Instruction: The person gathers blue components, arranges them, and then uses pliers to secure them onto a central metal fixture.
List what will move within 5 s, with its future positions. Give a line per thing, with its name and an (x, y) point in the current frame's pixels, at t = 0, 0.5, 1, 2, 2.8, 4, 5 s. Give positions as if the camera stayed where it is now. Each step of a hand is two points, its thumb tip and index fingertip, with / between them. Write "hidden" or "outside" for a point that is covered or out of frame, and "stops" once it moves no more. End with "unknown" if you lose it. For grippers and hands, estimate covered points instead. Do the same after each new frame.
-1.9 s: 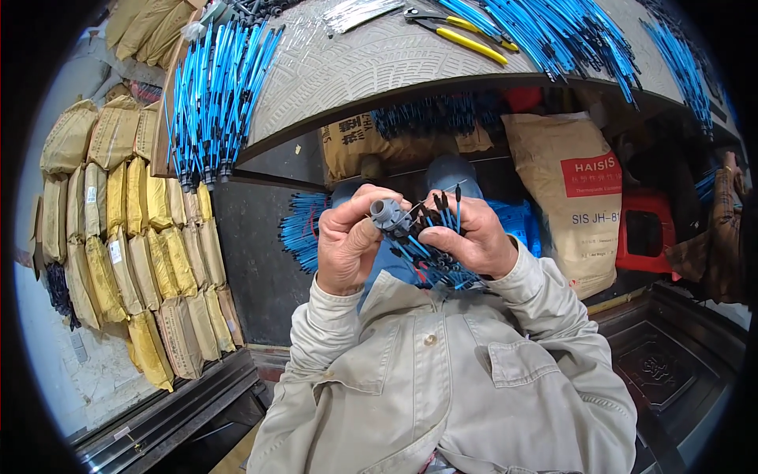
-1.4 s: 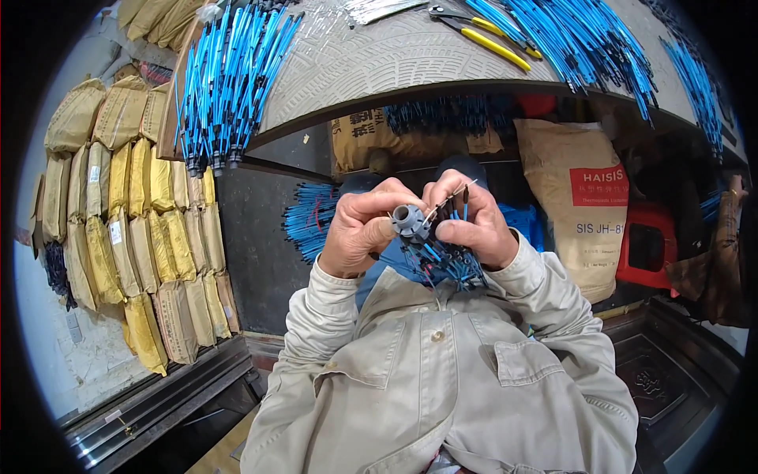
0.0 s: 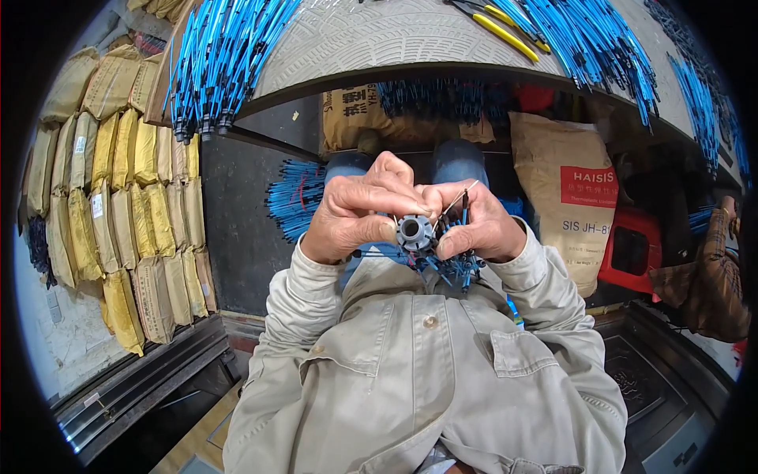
blue rib bundle with grey hub: (426, 246) (458, 216) (434, 171) (432, 163) (428, 150) (425, 164) (414, 165)
left hand: (394, 254)/(420, 214) (434, 219)/(456, 166) (423, 177)/(415, 142) (401, 131)/(392, 112) (400, 104)/(390, 89) (386, 121)/(378, 99) (394, 149)/(379, 129)
right hand: (436, 258)/(439, 232) (450, 251)/(466, 216) (421, 191)/(442, 177) (422, 210)/(457, 117) (439, 216)/(453, 156) (468, 175)/(482, 155) (437, 134)/(444, 126)

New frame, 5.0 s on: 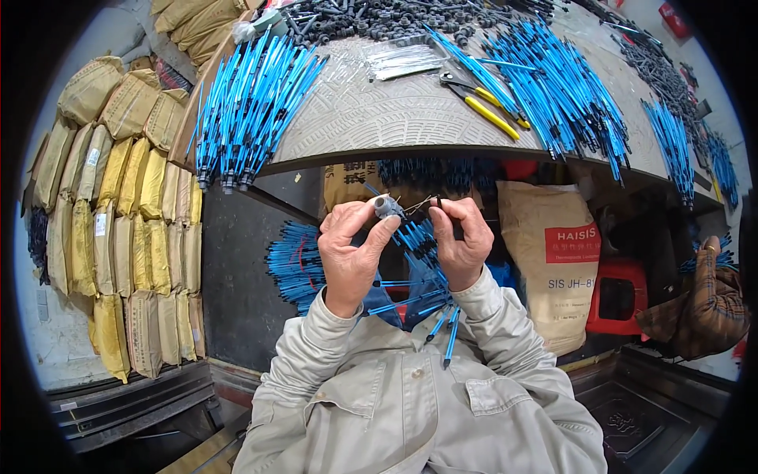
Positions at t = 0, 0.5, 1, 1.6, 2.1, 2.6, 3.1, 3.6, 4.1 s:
blue rib bundle with grey hub: (412, 237) (416, 236) (421, 234) (415, 234) (406, 230) (400, 228) (399, 230) (396, 244) (400, 250)
left hand: (396, 223)/(384, 206) (401, 223)/(387, 204) (402, 222)/(391, 202) (396, 220)/(385, 201) (386, 218)/(376, 200) (375, 215)/(373, 191) (382, 222)/(375, 199) (399, 242)/(388, 215) (386, 249)/(382, 218)
right hand: (432, 211)/(438, 204) (436, 209)/(442, 203) (437, 207)/(445, 198) (427, 216)/(437, 200) (408, 247)/(421, 211) (412, 237)/(406, 205) (413, 244)/(412, 202) (414, 261)/(412, 224) (417, 256)/(416, 226)

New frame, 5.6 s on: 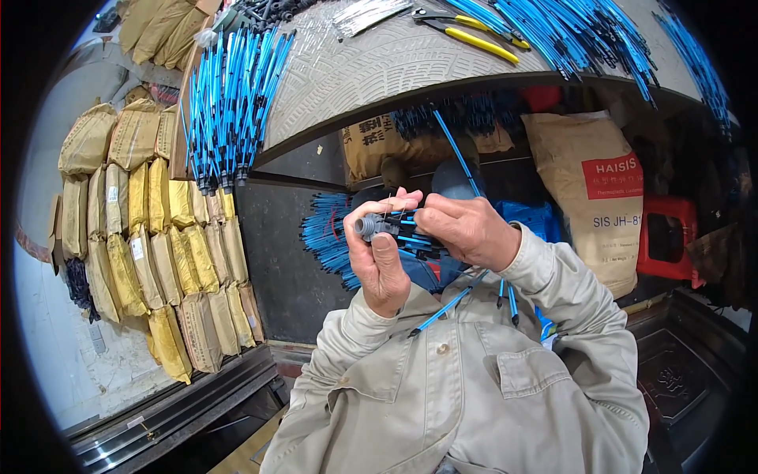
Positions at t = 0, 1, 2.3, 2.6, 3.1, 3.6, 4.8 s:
blue rib bundle with grey hub: (405, 233) (444, 252) (470, 277) (291, 214) (331, 253) (321, 247) (326, 261)
yellow-handled pliers: (471, 32) (471, 32) (471, 32) (464, 34) (464, 13) (447, 36) (383, 244)
left hand: (385, 239)/(386, 203) (464, 242)/(443, 228) (486, 276)/(473, 274) (263, 181)/(237, 180) (351, 244)/(330, 238) (341, 234)/(317, 229) (346, 248)/(317, 245)
right hand: (434, 231)/(428, 222) (468, 250)/(482, 246) (480, 226)/(468, 234) (448, 41)/(452, 33) (464, 23)/(476, 12) (460, 47)/(470, 36) (407, 251)/(383, 238)

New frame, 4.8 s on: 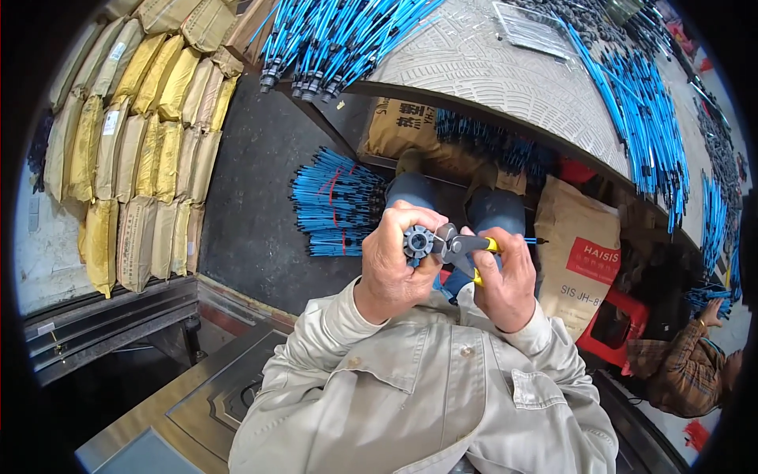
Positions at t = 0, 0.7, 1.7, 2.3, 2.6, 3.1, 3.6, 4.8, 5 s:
blue rib bundle with grey hub: (419, 244) (414, 233) (418, 264) (419, 249) (422, 252) (430, 251) (432, 244) (414, 241) (414, 244)
yellow-handled pliers: (471, 249) (488, 196) (481, 268) (492, 261) (496, 273) (494, 277) (505, 247) (475, 237) (473, 239)
left hand: (442, 239)/(425, 224) (430, 233)/(419, 209) (455, 311)/(457, 240) (448, 311)/(462, 242) (448, 306)/(467, 248) (454, 302)/(471, 248) (469, 289)/(466, 227) (457, 285)/(449, 213) (455, 289)/(448, 218)
right hand: (480, 262)/(472, 243) (492, 171)/(480, 170) (516, 281)/(514, 251) (519, 299)/(521, 250) (545, 324)/(498, 294) (527, 314)/(506, 267) (523, 265)/(517, 230) (527, 252)/(509, 213) (533, 251)/(515, 219)

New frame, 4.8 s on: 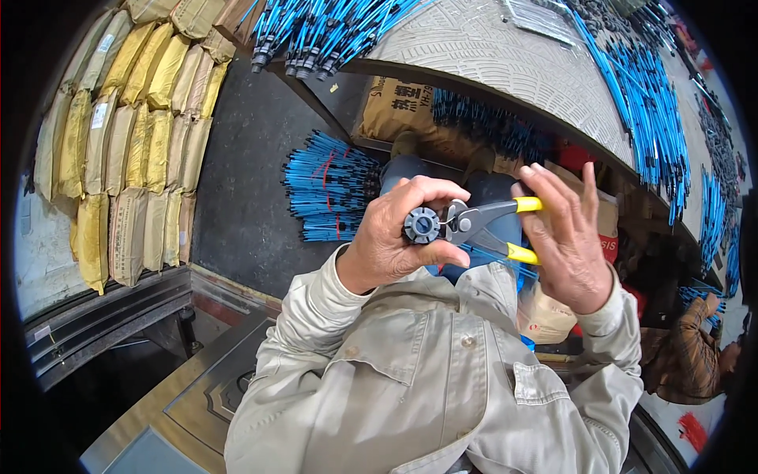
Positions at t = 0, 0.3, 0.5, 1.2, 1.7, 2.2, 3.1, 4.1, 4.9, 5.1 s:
blue rib bundle with grey hub: (423, 228) (422, 231) (416, 229) (400, 207) (391, 228) (410, 247) (413, 228) (387, 223) (393, 253) (398, 257)
yellow-handled pliers: (491, 225) (492, 226) (485, 228) (477, 198) (439, 181) (436, 195) (524, 170) (495, 203) (483, 256) (475, 275)
left hand: (468, 275)/(460, 198) (466, 279)/(459, 203) (456, 285)/(451, 202) (451, 247)/(429, 167) (450, 285)/(363, 162) (444, 247)/(438, 224) (443, 227)/(436, 221) (425, 239)/(412, 220) (437, 285)/(424, 231) (436, 309)/(442, 245)
right hand: (536, 242)/(520, 200) (542, 240)/(526, 207) (520, 239)/(514, 210) (501, 212)/(520, 202) (416, 211)/(411, 199) (425, 224)/(425, 218) (502, 180)/(504, 158) (503, 173)/(485, 156) (499, 288)/(508, 256) (511, 308)/(492, 265)

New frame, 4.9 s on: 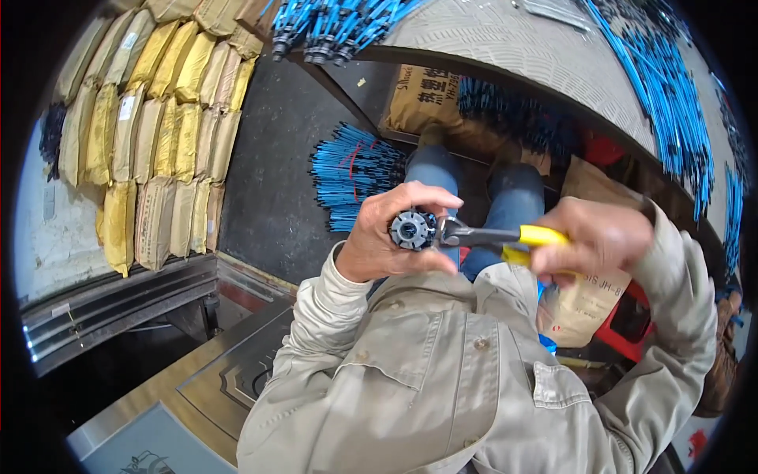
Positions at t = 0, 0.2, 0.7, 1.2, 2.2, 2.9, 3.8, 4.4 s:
blue rib bundle with grey hub: (411, 231) (414, 234) (412, 238) (406, 225) (399, 213) (412, 189) (406, 213) (443, 221)
yellow-handled pliers: (503, 239) (494, 258) (503, 258) (505, 246) (488, 207) (499, 191) (461, 227) (540, 220)
left hand: (455, 266)/(443, 209) (452, 290)/(460, 224) (447, 291)/(458, 220) (443, 279)/(448, 205) (458, 255)/(441, 187) (463, 230)/(448, 164) (432, 263)/(436, 189) (446, 272)/(470, 200)
right hand: (519, 273)/(530, 241) (530, 295)/(513, 250) (551, 282)/(513, 252) (554, 266)/(522, 234) (550, 224)/(532, 192) (541, 217)/(549, 196) (480, 241)/(483, 226) (571, 246)/(577, 230)

